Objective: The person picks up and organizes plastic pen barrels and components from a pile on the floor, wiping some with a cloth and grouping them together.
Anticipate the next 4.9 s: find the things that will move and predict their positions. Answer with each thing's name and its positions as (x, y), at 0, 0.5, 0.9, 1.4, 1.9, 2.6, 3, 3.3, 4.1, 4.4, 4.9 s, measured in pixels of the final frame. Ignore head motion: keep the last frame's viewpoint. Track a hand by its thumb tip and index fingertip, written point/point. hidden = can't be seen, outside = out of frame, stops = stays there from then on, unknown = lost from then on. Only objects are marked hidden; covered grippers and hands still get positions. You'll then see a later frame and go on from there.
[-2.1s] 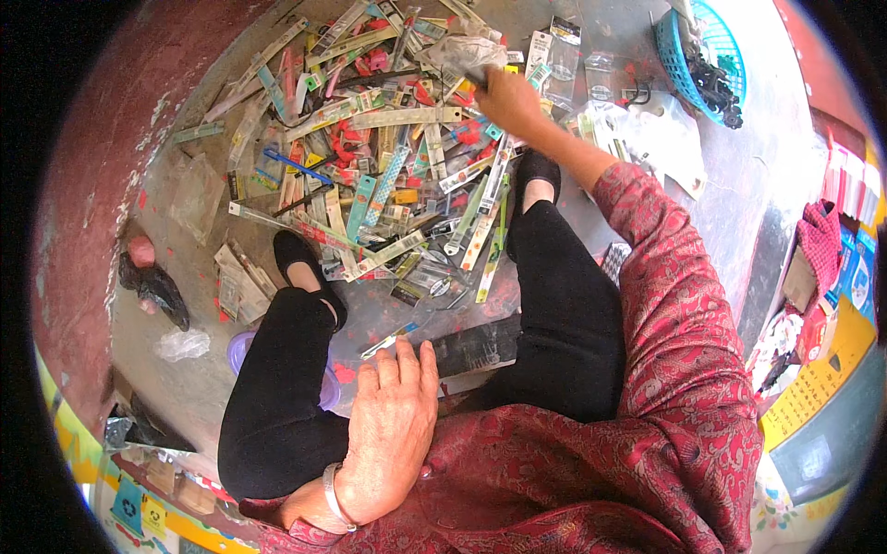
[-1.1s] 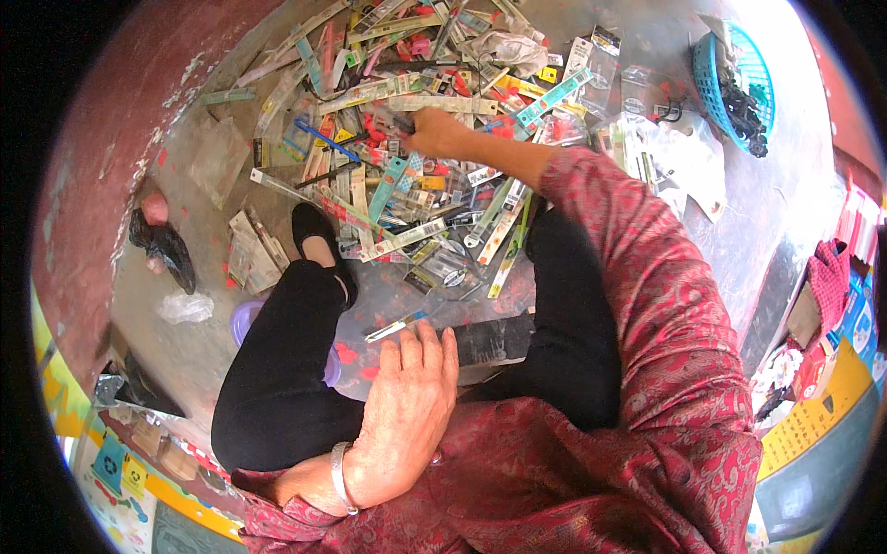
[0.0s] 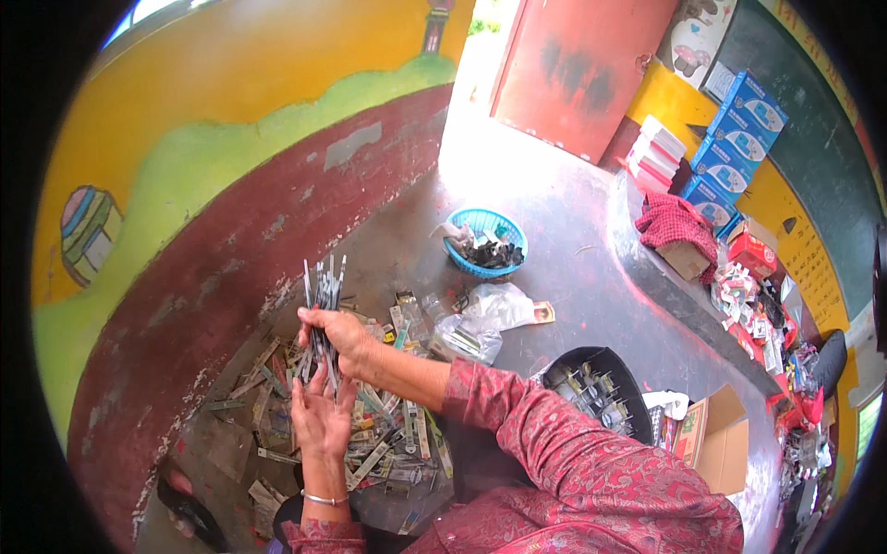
bundle of black pen refills: (323, 321) (300, 343) (303, 358) (289, 366) (298, 394) (299, 422) (320, 418) (319, 414) (334, 409) stops
small red plastic piece: hidden (291, 341) (283, 369) (278, 382) (288, 403) (285, 419) (299, 397) (326, 343) (331, 381) (333, 393) (331, 377)
left hand: (297, 377)/(326, 362) (263, 397)/(283, 368) (273, 387)/(282, 357) (271, 395)/(276, 364) (255, 385)/(293, 361) (266, 387)/(280, 397) (288, 382)/(305, 378) (286, 381)/(301, 383) (297, 377)/(315, 374) (301, 380)/(314, 375) (304, 378)/(322, 371)
right hand: (298, 307)/(303, 322) (280, 354)/(285, 371) (275, 390)/(268, 375) (271, 399)/(276, 401) (293, 419)/(299, 418) (304, 390)/(322, 409) (304, 387)/(305, 390) (329, 337)/(327, 338) (322, 365)/(329, 373) (333, 407)/(318, 397) (325, 367)/(322, 368)

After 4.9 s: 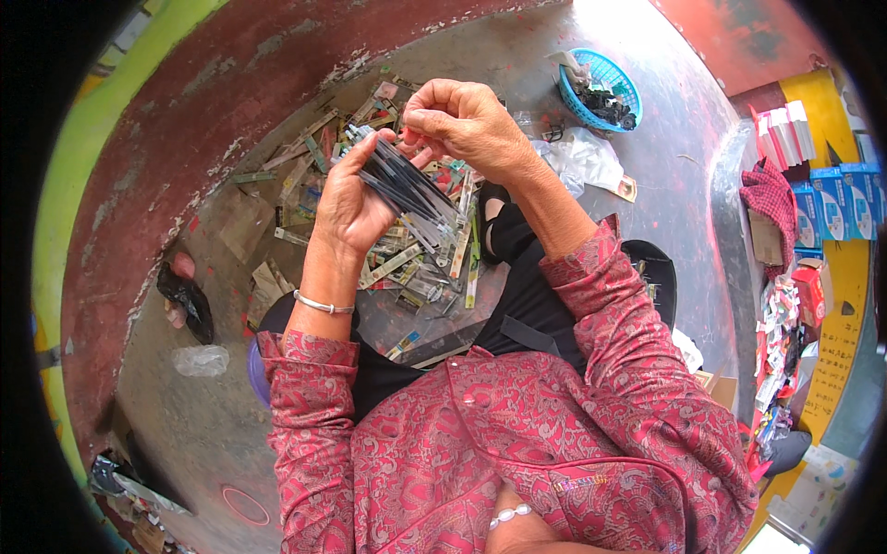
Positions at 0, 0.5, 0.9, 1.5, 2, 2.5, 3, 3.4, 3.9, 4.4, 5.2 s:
bundle of black pen refills: (401, 186) (384, 199) (399, 167) (369, 153) (373, 146) (374, 147) (396, 147) (406, 140) (387, 150) (390, 160) (363, 157)
small red plastic piece: (412, 136) (567, 74) hidden hidden hidden hidden hidden hidden hidden hidden hidden
single black pen refill: hidden hidden hidden hidden hidden hidden hidden hidden hidden (442, 120) (369, 122)
left hand: (370, 132)/(398, 131) (375, 146)/(390, 138) (380, 130)/(391, 109) (366, 122)/(381, 87) (400, 133)/(414, 145) (397, 135)/(409, 154) (426, 155)/(412, 169) (439, 166)/(432, 161) (410, 148)/(426, 161) (402, 139)/(413, 141) (367, 134)/(393, 114)
right hand: (409, 120)/(404, 122) (585, 80)/(600, 83) (580, 63)/(590, 53) (383, 195)/(390, 213) (381, 198)/(376, 184) (422, 107)/(436, 129) (389, 137)/(413, 140) (410, 124)/(419, 137) (408, 121)/(412, 132) (473, 66)/(469, 72) (414, 188)/(391, 168)

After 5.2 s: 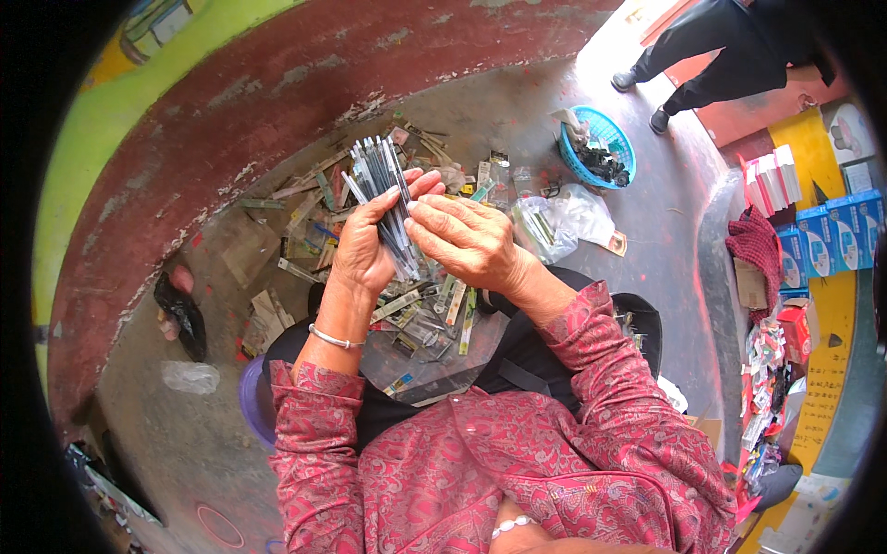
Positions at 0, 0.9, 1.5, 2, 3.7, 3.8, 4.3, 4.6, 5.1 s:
bundle of black pen refills: (388, 208) (431, 210) (427, 207) (431, 206) (385, 202) (383, 201) (436, 215) (436, 214) (427, 214)
single black pen refill: hidden hidden (452, 206) (455, 214) (408, 172) (412, 172) hidden hidden hidden
single black pen refill: hidden hidden hidden hidden hidden hidden hidden (461, 200) (491, 130)
left hand: (394, 188)/(417, 170) (451, 220)/(460, 208) (449, 215)/(459, 201) (456, 219)/(462, 212) (405, 196)/(412, 186) (404, 197)/(410, 188) (454, 223)/(458, 224) (458, 222)/(463, 220) (445, 215)/(457, 209)
right hand: (434, 243)/(416, 224) (448, 178)/(450, 188) (452, 177)/(456, 180) (468, 171)/(467, 170) (429, 247)/(419, 233) (431, 247)/(420, 233) (444, 171)/(451, 175) (464, 160)/(462, 165) (529, 142)/(530, 136)

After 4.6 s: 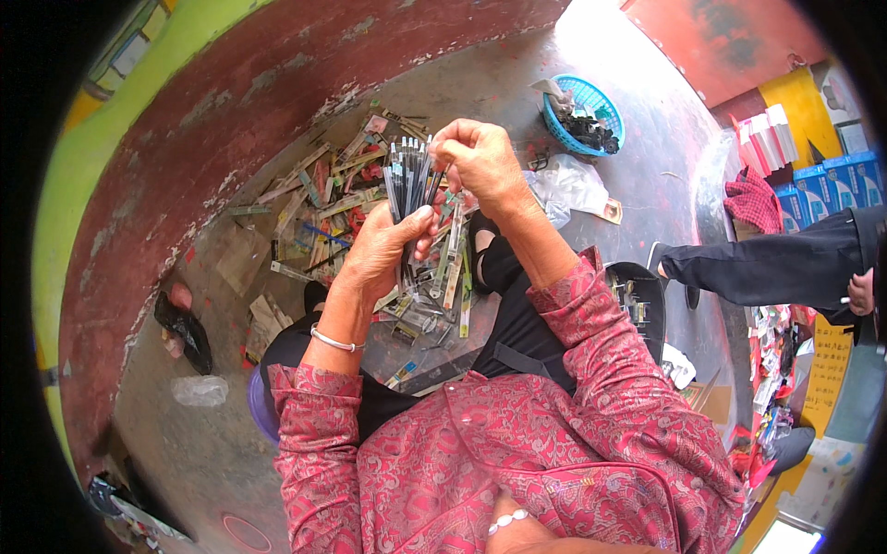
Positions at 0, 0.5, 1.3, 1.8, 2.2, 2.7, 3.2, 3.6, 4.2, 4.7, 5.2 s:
bundle of black pen refills: (409, 205) (400, 206) (375, 201) (401, 201) (388, 200) (383, 178) (382, 186) (366, 200) (394, 179) (399, 186) (398, 203)
single black pen refill: (434, 187) (451, 112) (399, 165) hidden hidden hidden hidden hidden hidden hidden hidden
single pen refill with clear end: hidden hidden hidden hidden (422, 185) (442, 198) (460, 121) hidden hidden hidden hidden
left hand: (432, 210)/(438, 207) (418, 205)/(430, 197) (398, 198)/(405, 191) (425, 206)/(426, 204) (403, 189)/(412, 189) (394, 180)/(409, 173) (393, 190)/(409, 183) (376, 190)/(394, 172) (404, 198)/(403, 197) (427, 220)/(421, 211) (404, 193)/(418, 191)
right hand: (431, 145)/(431, 150) (494, 119)/(494, 113) (414, 197)/(414, 187) (409, 179)/(412, 171) (444, 139)/(443, 125) (477, 140)/(474, 130) (505, 117)/(517, 110) (412, 246)/(400, 236) (394, 195)/(412, 196) (404, 188)/(413, 201) (438, 152)/(437, 163)

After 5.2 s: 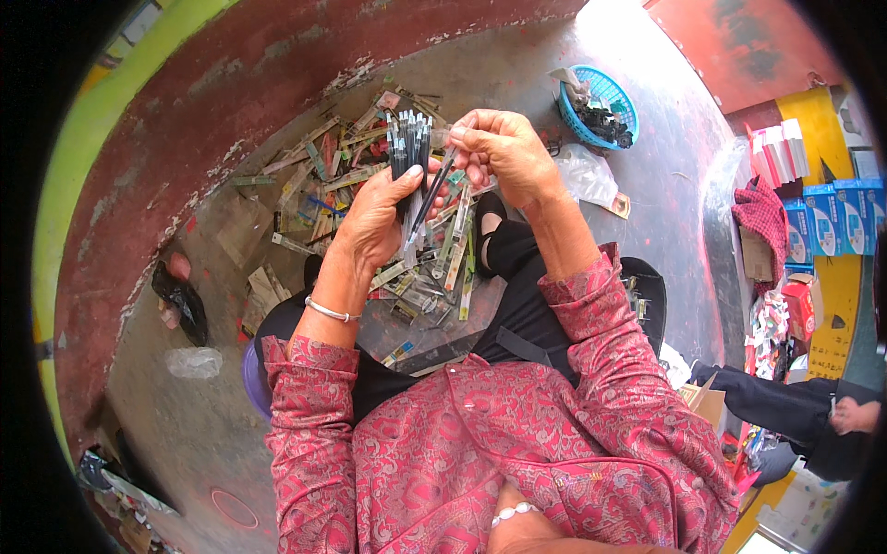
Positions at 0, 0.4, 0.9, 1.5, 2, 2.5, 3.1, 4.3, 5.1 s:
bundle of black pen refills: (410, 177) (405, 184) (383, 190) (429, 226) (417, 209) (388, 184) (399, 161) (427, 226) (379, 187)
left hand: (418, 167)/(432, 166) (400, 159)/(420, 158) (387, 173)/(395, 163) (441, 204)/(448, 205) (439, 176)/(440, 189) (379, 154)/(400, 147) (416, 169)/(424, 147) (440, 186)/(452, 203) (359, 146)/(375, 158)
right hand: (457, 128)/(454, 139) (460, 142)/(455, 130) (418, 198)/(405, 176) (408, 144)/(400, 163) (529, 76)/(507, 87) (411, 165)/(420, 184) (408, 202)/(410, 203) (433, 98)/(402, 131) (421, 157)/(412, 206)

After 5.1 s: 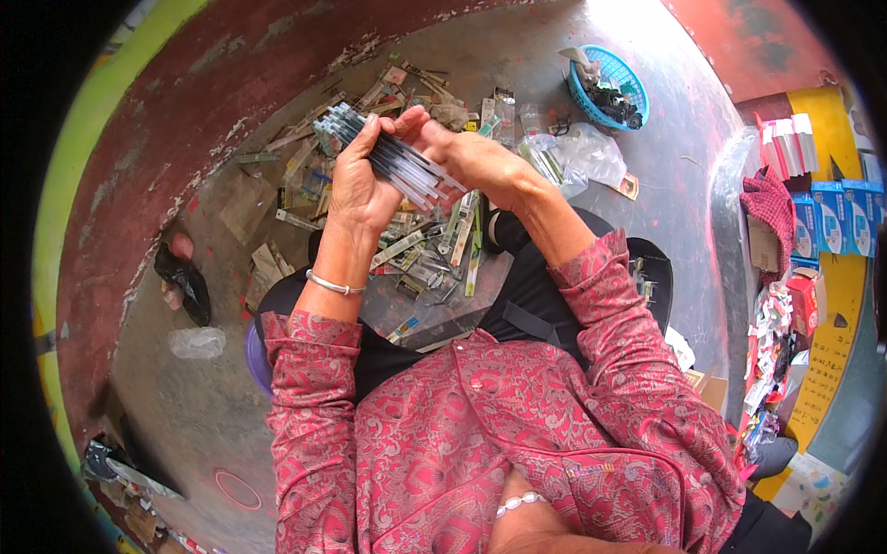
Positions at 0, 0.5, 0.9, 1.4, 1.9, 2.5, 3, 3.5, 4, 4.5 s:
bundle of black pen refills: (388, 155) (376, 143) (368, 143) (369, 139) (377, 143) (374, 144) (420, 168) (426, 184) (410, 173) (432, 158)
single black pen refill: hidden hidden hidden hidden (407, 125) (482, 91) hidden hidden hidden hidden
left hand: (368, 114)/(384, 125) (356, 109)/(380, 101) (336, 109)/(363, 91) (340, 106)/(367, 87) (349, 108)/(374, 97) (354, 113)/(369, 108) (431, 137)/(467, 148) (449, 169)/(462, 163) (423, 152)/(432, 167) (444, 151)/(454, 164)
right hand: (432, 125)/(422, 175) (476, 93)/(436, 110) (457, 140)/(458, 135) (444, 148)/(448, 140) (469, 130)/(467, 134) (574, 84)/(567, 79) (444, 89)/(439, 91) (383, 113)/(369, 124) (373, 122)/(377, 143) (397, 73)/(407, 96)

